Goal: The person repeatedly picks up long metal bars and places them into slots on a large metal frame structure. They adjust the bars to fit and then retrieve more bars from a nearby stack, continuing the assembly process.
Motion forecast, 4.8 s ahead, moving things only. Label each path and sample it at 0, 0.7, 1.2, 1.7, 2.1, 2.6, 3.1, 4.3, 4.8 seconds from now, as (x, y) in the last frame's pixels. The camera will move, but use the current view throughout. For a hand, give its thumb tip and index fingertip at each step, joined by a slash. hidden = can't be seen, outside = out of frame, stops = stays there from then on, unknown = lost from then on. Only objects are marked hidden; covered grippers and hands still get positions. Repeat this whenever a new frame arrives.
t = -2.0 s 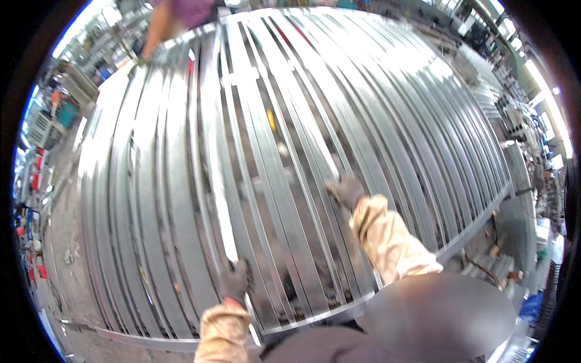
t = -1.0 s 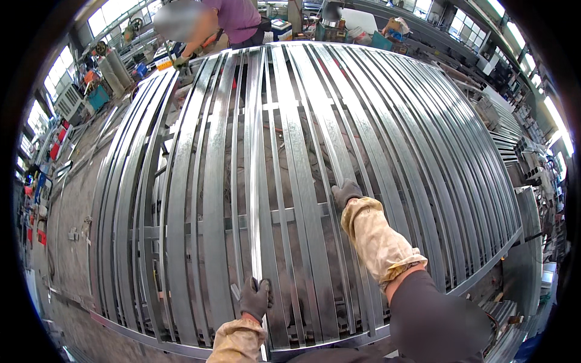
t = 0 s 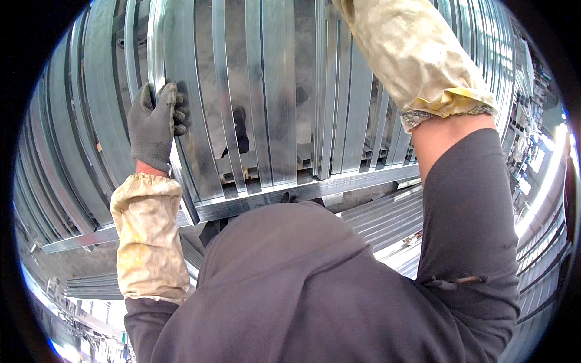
narrow steel square tube: (156, 36) (158, 42) (159, 29) (168, 14) outside outside outside (423, 107) (416, 196)
narrow steel square tube: (331, 50) (326, 45) (328, 31) outside outside outside outside (425, 118) (413, 202)
left hand: (174, 85)/(174, 91) (176, 85)/(175, 93) (177, 85)/(176, 92) (184, 92)/(179, 96) (190, 87)/(184, 98) (190, 79)/(188, 91) (225, 81)/(194, 65) (199, 247)/(187, 237) (147, 242)/(131, 238)
right hand: outside outside outside outside outside outside outside (474, 147)/(456, 119) (420, 204)/(417, 201)

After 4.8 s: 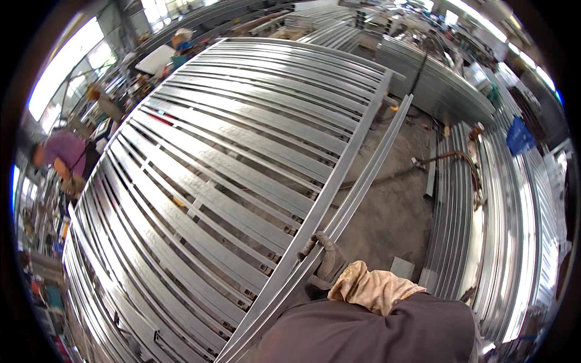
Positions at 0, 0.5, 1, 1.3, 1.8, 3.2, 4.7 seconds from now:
narrow steel square tube: (330, 229) (343, 236) (295, 285) (253, 346) outside outside outside
narrow steel square tube: (337, 232) (349, 240) (302, 288) (262, 349) outside outside outside
right hand: (318, 236)/(314, 238) (336, 234)/(332, 239) (311, 240)/(301, 249) (243, 350)/(217, 339) outside outside outside

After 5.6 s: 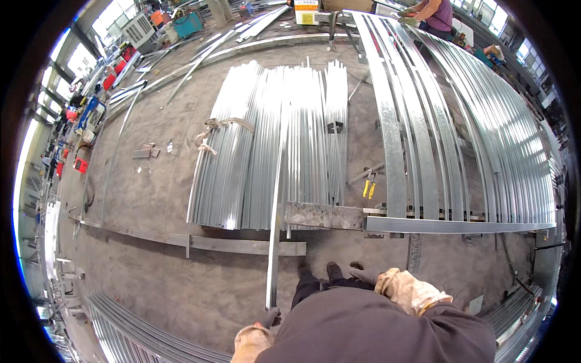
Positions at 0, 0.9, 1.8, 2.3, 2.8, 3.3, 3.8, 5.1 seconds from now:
left hand: (278, 309)/(277, 310) (281, 227)/(284, 223) (354, 259)/(359, 250) (415, 283)/(420, 274) (467, 263)/(470, 255) (467, 242)/(472, 227) (473, 235)/(475, 224) (442, 200)/(437, 183)
right hand: (349, 270)/(349, 267) (372, 313)/(372, 309) (381, 347)/(380, 347) (387, 349)/(385, 346) (421, 347)/(420, 346) (467, 305)/(463, 306) (517, 222)/(513, 227) unknown

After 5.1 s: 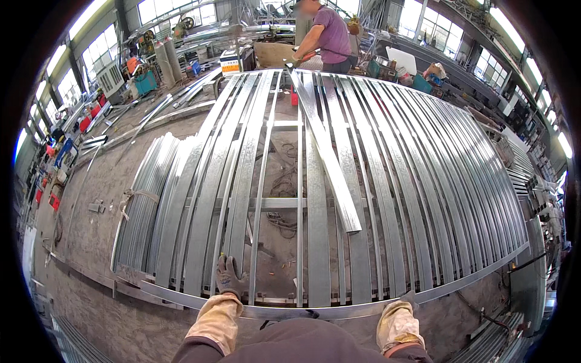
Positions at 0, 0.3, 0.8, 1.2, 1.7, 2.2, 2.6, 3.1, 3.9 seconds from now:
wide flat steel bar: (321, 142) (321, 142) (321, 142) (330, 145) (311, 148) (286, 178) (287, 179) (286, 197) (285, 179)
left hand: (244, 275)/(230, 257) (244, 275)/(230, 257) (309, 263)/(300, 242) (364, 220)/(332, 208) (334, 226)/(303, 208) (292, 285)/(263, 259) (293, 292)/(264, 266) (293, 291)/(263, 268) (299, 291)/(266, 265)

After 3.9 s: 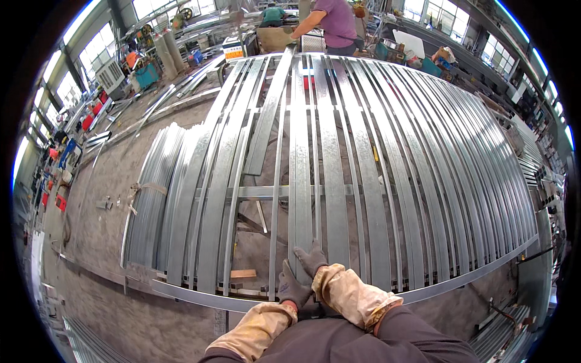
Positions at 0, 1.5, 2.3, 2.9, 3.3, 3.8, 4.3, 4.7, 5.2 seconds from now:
wide flat steel bar: (300, 168) (297, 222) (292, 213) (291, 163) (288, 161) (298, 216) stops
left hand: (317, 285)/(282, 259) (276, 300)/(275, 286) (273, 296)/(270, 282) (291, 299)/(291, 286) (293, 304)/(291, 290) (292, 302)/(291, 287) (281, 298)/(284, 285) (274, 295)/(276, 279) (271, 286)/(256, 269)
right hand: (295, 250)/(315, 240) (296, 239)/(307, 233) (287, 240)/(306, 232) (294, 222)/(311, 204) (287, 206)/(310, 194) (286, 205)/(307, 190) (375, 256)/(380, 246) (404, 276)/(414, 268) (403, 279)/(413, 268)

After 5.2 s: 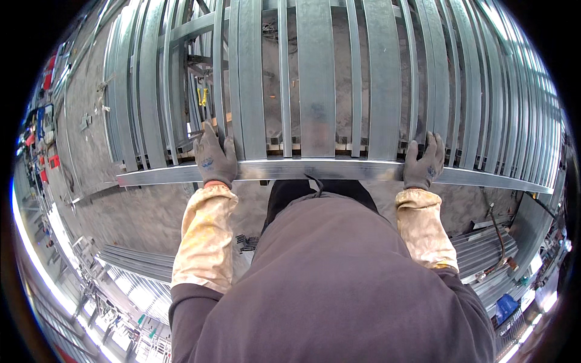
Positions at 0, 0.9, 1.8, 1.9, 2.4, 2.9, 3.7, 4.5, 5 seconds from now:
left hand: (228, 138)/(206, 121) (233, 133)/(212, 117) (237, 131)/(216, 117) (238, 133)/(217, 119) (234, 137)/(223, 126) (239, 131)/(224, 121) (239, 130)/(225, 124) (239, 130)/(226, 124) (240, 130)/(224, 120)
right hand: (414, 142)/(430, 132) (408, 141)/(422, 134) (414, 138)/(423, 130) (416, 139)/(424, 130) (404, 143)/(413, 133) stops

